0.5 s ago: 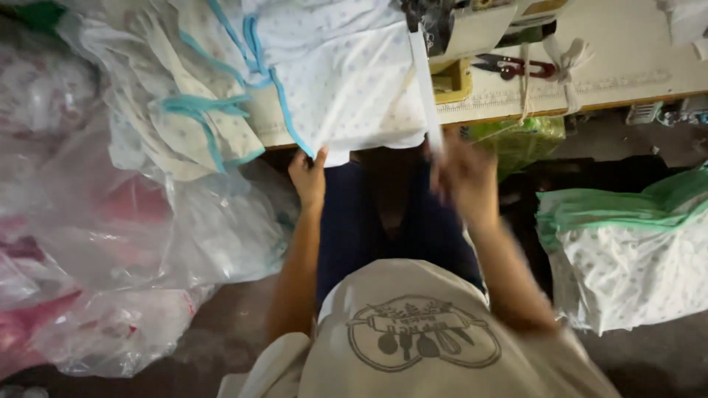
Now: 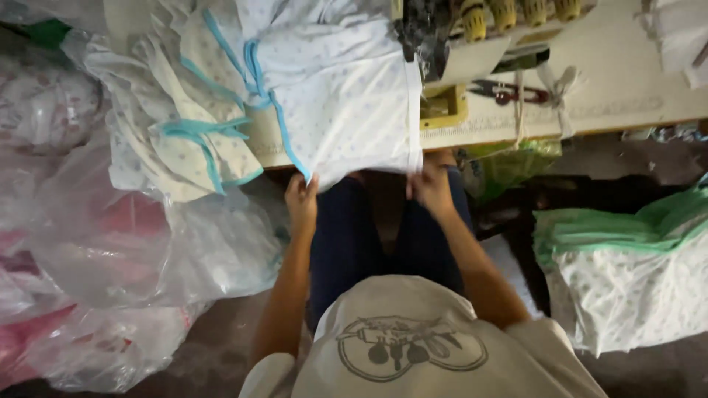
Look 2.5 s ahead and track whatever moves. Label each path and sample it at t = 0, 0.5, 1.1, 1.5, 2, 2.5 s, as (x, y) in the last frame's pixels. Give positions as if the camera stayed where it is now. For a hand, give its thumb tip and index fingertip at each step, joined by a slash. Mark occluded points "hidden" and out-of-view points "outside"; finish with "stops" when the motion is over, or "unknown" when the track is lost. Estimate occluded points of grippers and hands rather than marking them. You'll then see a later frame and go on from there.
white dotted garment with blue trim: (348, 116) (353, 135) (300, 57) (313, 30) (326, 62) (302, 56)
long white binding strip: (415, 119) (420, 131) (413, 111) (442, 168) (424, 151) (438, 163)
left hand: (315, 176)/(309, 174) (268, 156)/(267, 165) (211, 38)/(214, 55) (274, 23)/outside (284, 105)/(258, 89) (285, 119)/(261, 91)
right hand: (414, 174)/(410, 181) (424, 200)/(414, 191) (410, 119)/(400, 131) (464, 276)/(466, 290) (504, 236)/(491, 241) (598, 330)/(643, 295)

